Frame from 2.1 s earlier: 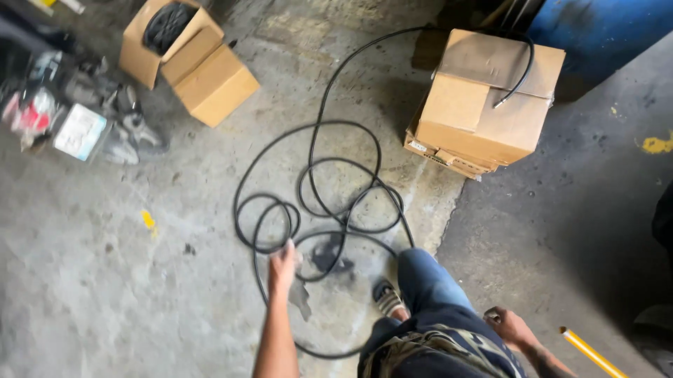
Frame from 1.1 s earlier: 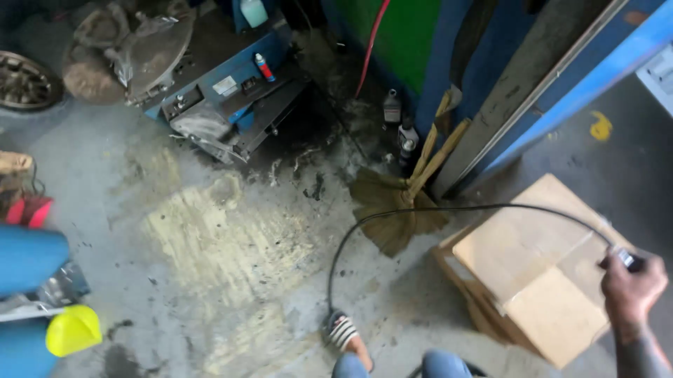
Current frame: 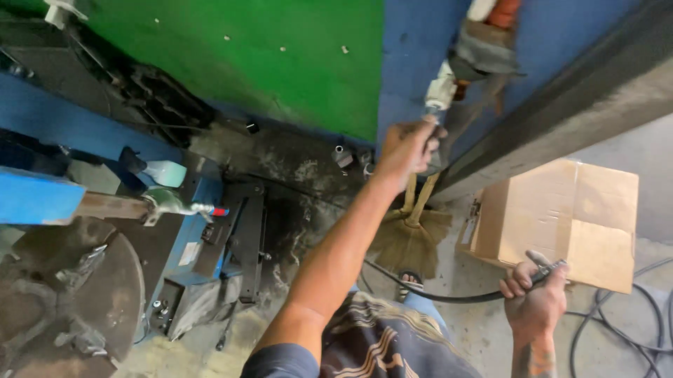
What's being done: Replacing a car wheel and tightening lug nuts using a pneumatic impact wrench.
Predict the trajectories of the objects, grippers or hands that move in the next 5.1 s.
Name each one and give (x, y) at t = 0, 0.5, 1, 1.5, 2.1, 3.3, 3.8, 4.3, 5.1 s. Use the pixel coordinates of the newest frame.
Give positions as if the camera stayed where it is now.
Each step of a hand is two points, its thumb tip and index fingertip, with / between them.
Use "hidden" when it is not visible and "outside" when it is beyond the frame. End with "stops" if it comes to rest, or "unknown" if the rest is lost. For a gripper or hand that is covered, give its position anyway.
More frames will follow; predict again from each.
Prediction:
black air hose: (463, 299) (434, 287) (388, 237) (380, 238) (394, 212) (386, 209) outside outside outside
red air hose: (342, 206) (364, 232) (356, 205) hidden hidden hidden (451, 278) (451, 278) hidden
left hand: (436, 120)/(445, 140) (427, 191)/(428, 195) (422, 156)/(438, 172) (435, 116)/(448, 135) (436, 122)/(444, 142) outside unknown
right hand: (567, 266)/(528, 254) (541, 266)/(504, 255) (430, 197)/(423, 191) (414, 180)/(412, 177) (428, 145)/(416, 155) (423, 126)/(437, 117) outside outside outside

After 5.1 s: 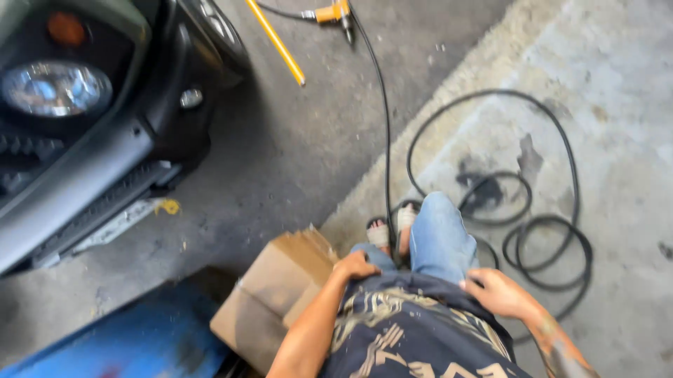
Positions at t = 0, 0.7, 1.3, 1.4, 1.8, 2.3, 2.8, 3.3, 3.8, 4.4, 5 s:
black air hose: (463, 215) (463, 215) outside outside outside outside outside outside outside outside outside
yellow pneumatic impact wrench: (336, 13) (336, 13) outside outside outside outside outside outside outside stops
left hand: (380, 270)/(364, 255) (331, 22)/(330, 8) outside outside outside outside outside outside outside outside outside
right hand: (462, 284)/(471, 287) (434, 35)/(433, 41) outside outside outside outside outside outside outside outside outside

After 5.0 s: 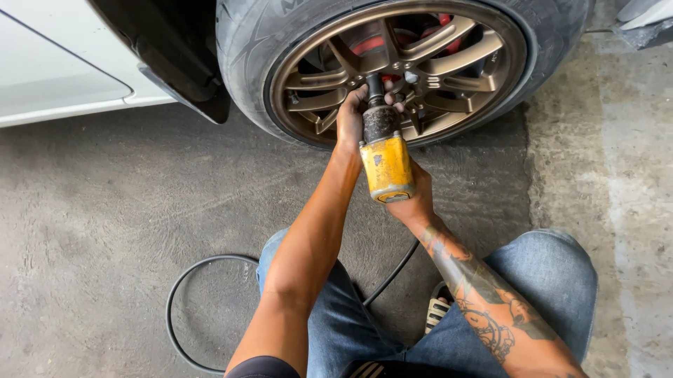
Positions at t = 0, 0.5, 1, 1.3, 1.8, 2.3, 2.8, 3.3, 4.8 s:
black air hose: (179, 281) (204, 265) (212, 257) (213, 255) (213, 255) (216, 248) (217, 251) (212, 257) (193, 247)
yellow pneumatic impact wrench: (385, 158) (375, 151) (370, 148) (371, 146) (371, 142) (370, 141) (373, 141) (377, 146) (396, 156)
left hand: (363, 87)/(390, 85) (362, 81)/(388, 78) (359, 78)/(388, 77) (359, 77)/(388, 76) (360, 77)/(388, 71) (362, 74)/(388, 69) (363, 73)/(389, 71) (367, 78)/(390, 77) (388, 93)/(408, 105)
right hand: (374, 179)/(384, 155) (368, 173)/(386, 145) (362, 174)/(383, 148) (363, 173)/(383, 146) (364, 168)/(382, 143) (364, 163)/(381, 142) (364, 164)/(382, 141) (367, 169)/(386, 139) (383, 177)/(397, 149)

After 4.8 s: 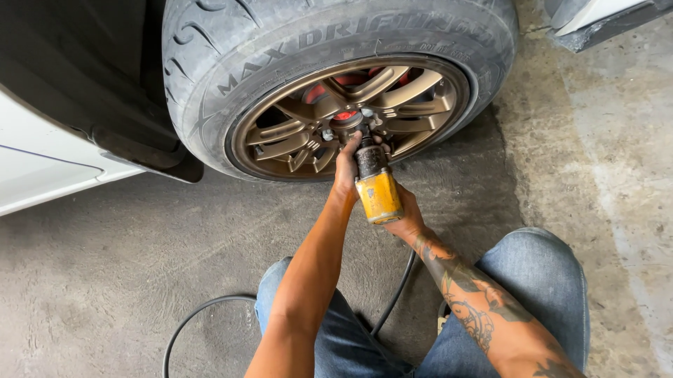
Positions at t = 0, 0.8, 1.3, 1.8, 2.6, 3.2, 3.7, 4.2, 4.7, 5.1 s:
black air hose: (189, 316) (191, 314) (190, 312) (181, 321) (181, 338) (209, 339) (239, 326) (239, 318) (207, 315) (192, 326)
yellow pneumatic impact wrench: (376, 189) (378, 189) (378, 190) (376, 189) (350, 194) (357, 187) (351, 188) (347, 185) (384, 194) (404, 186)
left hand: (357, 132)/(378, 140) (358, 129)/(382, 141) (358, 130)/(382, 143) (358, 132)/(381, 145) (323, 128)/(348, 130) (332, 133)/(359, 132) (332, 130)/(358, 126) (327, 130)/(352, 125) (364, 130)/(389, 130) (378, 122)/(404, 123)
right hand: (368, 210)/(376, 181) (369, 210)/(378, 180) (370, 209)/(378, 181) (371, 211)/(378, 179) (352, 215)/(359, 181) (360, 210)/(371, 185) (360, 216)/(371, 181) (359, 216)/(372, 180) (383, 213)/(393, 184) (395, 206)/(402, 182)

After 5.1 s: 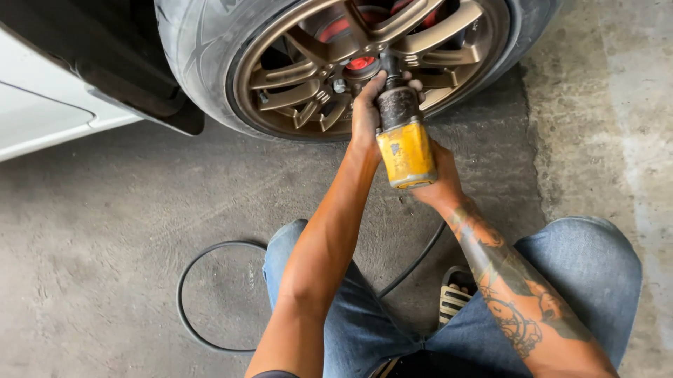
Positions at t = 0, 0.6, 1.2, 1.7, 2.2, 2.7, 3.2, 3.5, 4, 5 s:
black air hose: (184, 273) (164, 289) (164, 292) (164, 294) (163, 296) (161, 288) (162, 276) (158, 277) (163, 275) (179, 259)
yellow pneumatic impact wrench: (404, 145) (423, 136) (423, 133) (421, 129) (418, 140) (362, 164) (363, 160) (363, 162) (359, 158) (354, 151)
left hand: (381, 73)/(408, 76) (393, 63)/(413, 72) (388, 62)/(419, 67) (386, 57)/(417, 63) (383, 68)/(413, 77) (333, 102)/(360, 104) (337, 95)/(357, 103) (341, 97)/(355, 104) (335, 98)/(358, 98) (330, 83)/(354, 95)
right hand: (394, 165)/(403, 140) (406, 154)/(409, 142) (405, 154)/(408, 139) (404, 153)/(408, 136) (404, 166)/(410, 143) (362, 189)/(367, 157) (358, 186)/(364, 154) (356, 186)/(364, 155) (356, 181)/(366, 153) (371, 178)/(382, 142)

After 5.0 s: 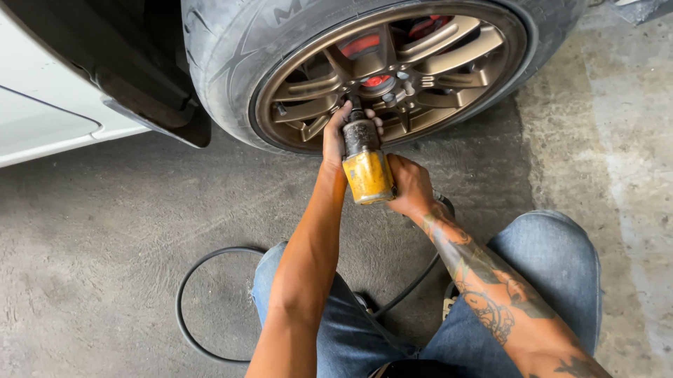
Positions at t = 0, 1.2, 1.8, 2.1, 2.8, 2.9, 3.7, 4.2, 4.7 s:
black air hose: (186, 278) (198, 263) (199, 255) (201, 258) (200, 255) (200, 256) (208, 251) (195, 271) (168, 295)
yellow pneumatic impact wrench: (366, 168) (361, 161) (359, 159) (358, 163) (358, 161) (357, 161) (392, 170) (416, 144) (430, 142)
left hand: (347, 103)/(370, 115) (348, 92)/(369, 107) (345, 93)/(366, 105) (347, 92)/(370, 94) (348, 92)/(376, 99) (348, 93)/(376, 100) (378, 94)/(401, 109) (393, 76)/(419, 80) (389, 75)/(421, 81)
right hand: (380, 195)/(391, 160) (378, 194)/(388, 151) (382, 190)/(382, 154) (380, 198)/(386, 159) (380, 195)/(389, 169) (380, 195)/(388, 165) (396, 184)/(407, 145) (409, 170)/(418, 140) (420, 166)/(417, 147)

